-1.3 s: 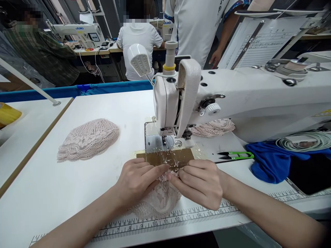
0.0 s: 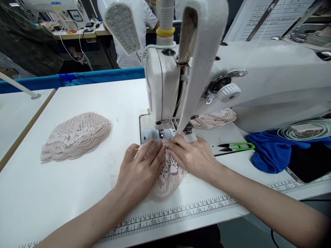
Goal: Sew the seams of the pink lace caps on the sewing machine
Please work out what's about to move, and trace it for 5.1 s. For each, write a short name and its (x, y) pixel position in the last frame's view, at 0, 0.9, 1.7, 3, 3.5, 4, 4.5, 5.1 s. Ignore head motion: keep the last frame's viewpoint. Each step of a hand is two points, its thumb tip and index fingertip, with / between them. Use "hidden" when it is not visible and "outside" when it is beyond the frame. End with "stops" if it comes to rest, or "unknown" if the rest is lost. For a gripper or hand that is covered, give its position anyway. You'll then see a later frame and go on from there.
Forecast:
pink lace cap: (165, 172) (167, 167) (169, 161) (164, 147) (165, 147) (164, 144) (160, 137) (161, 139)
left hand: (163, 157)/(168, 146) (166, 157)/(167, 143) (164, 159)/(166, 149) (160, 159)/(159, 165) (160, 165)/(169, 156) (158, 158)/(167, 149) (158, 153)/(166, 143) (158, 143)/(163, 150)
right hand: (170, 149)/(168, 142) (171, 145)/(168, 139) (176, 150)/(170, 147) (179, 151)/(170, 154) (179, 156)/(174, 161) (179, 150)/(174, 154) (175, 144)/(170, 146) (171, 142)/(168, 142)

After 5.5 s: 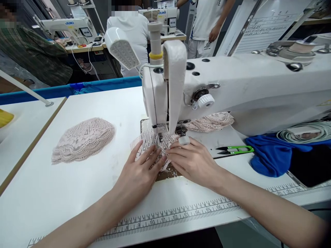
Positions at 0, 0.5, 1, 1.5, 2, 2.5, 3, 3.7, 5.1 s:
pink lace cap: (157, 146) (155, 141) (152, 134) (151, 137) (150, 134) (150, 131) (149, 130) (151, 147) (168, 164)
left hand: (157, 166)/(166, 158) (156, 159)/(165, 152) (160, 155)/(165, 145) (160, 161)/(165, 150) (161, 158)/(165, 146) (160, 155)/(164, 144) (159, 157)/(164, 144) (154, 157)/(153, 160) (162, 163)/(166, 151)
right hand: (173, 156)/(166, 158) (171, 150)/(167, 153) (171, 144)/(167, 146) (169, 153)/(166, 149) (169, 149)/(166, 146) (169, 146)/(167, 145) (169, 146)/(166, 144) (163, 163)/(158, 157) (175, 148)/(174, 147)

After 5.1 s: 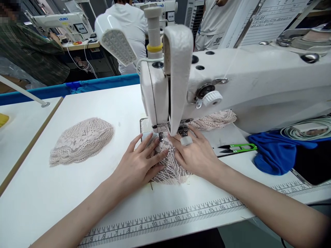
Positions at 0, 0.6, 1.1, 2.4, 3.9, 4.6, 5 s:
pink lace cap: (169, 164) (170, 166) (166, 156) (165, 150) (159, 140) (158, 135) (158, 135)
left hand: (163, 164)/(167, 151) (164, 169)/(168, 154) (166, 171)/(166, 159) (157, 159)/(164, 149) (158, 158)/(164, 149) (158, 155)/(162, 145) (159, 157)/(162, 147)
right hand: (176, 148)/(175, 147) (177, 148)/(169, 144) (173, 157)/(168, 154) (175, 156)/(168, 159) (174, 150)/(164, 150) (173, 150)/(165, 147) (178, 150)/(165, 147)

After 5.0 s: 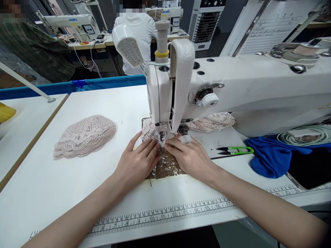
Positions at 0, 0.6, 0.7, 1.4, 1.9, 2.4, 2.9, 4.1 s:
pink lace cap: (159, 134) (157, 128) (158, 128) (144, 139) (162, 182) (157, 180) (156, 171) (156, 171)
left hand: (159, 155)/(162, 145) (158, 150)/(159, 138) (158, 149)/(159, 137) (160, 163)/(156, 169) (159, 158)/(155, 163) (165, 172)/(169, 154) (148, 159)/(158, 156) (143, 162)/(148, 173)
right hand: (177, 149)/(165, 146) (175, 146)/(164, 141) (176, 145)/(165, 141) (179, 142)/(170, 143) (163, 163)/(165, 153) (163, 162)/(165, 171) (169, 158)/(166, 158) (168, 159)/(164, 157)

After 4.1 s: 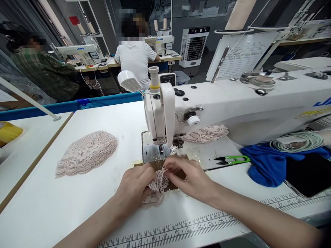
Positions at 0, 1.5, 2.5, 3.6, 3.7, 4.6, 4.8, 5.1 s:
pink lace cap: (157, 185) (156, 188) (145, 182) (139, 175) (139, 174) stops
left hand: (143, 176)/(148, 187) (147, 178)/(163, 169) (158, 180)/(168, 169) (158, 171)/(165, 157) (159, 170)/(165, 157) (159, 171)/(166, 157) (158, 169)/(165, 157) (159, 167)/(165, 155)
right hand: (167, 172)/(163, 170) (171, 176)/(165, 181) (167, 160)/(168, 163) (176, 162)/(170, 161) (176, 163)/(169, 160) (176, 163)/(169, 159) stops

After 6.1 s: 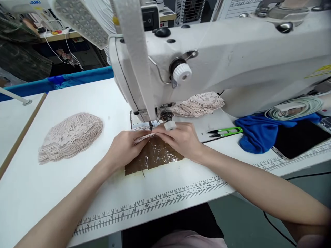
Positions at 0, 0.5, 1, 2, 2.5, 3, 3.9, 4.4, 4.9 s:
pink lace cap: (145, 134) (141, 138) (135, 142) (130, 136) (131, 133) (129, 139) (130, 131) (130, 128) (135, 142)
left hand: (150, 137)/(153, 134) (150, 147)/(152, 148) (148, 150)/(156, 143) (147, 141)/(155, 133) (147, 143)/(154, 135) (151, 150)/(156, 141) (149, 144)/(154, 135) (148, 142)/(154, 133) (140, 139)/(141, 131)
right hand: (157, 132)/(155, 132) (160, 139)/(157, 143) (162, 141)/(160, 145) (161, 133)/(159, 138) (160, 135)/(156, 135) (161, 140)/(155, 139) (158, 136)/(157, 133) (158, 135)/(157, 131) (156, 149)/(145, 143)

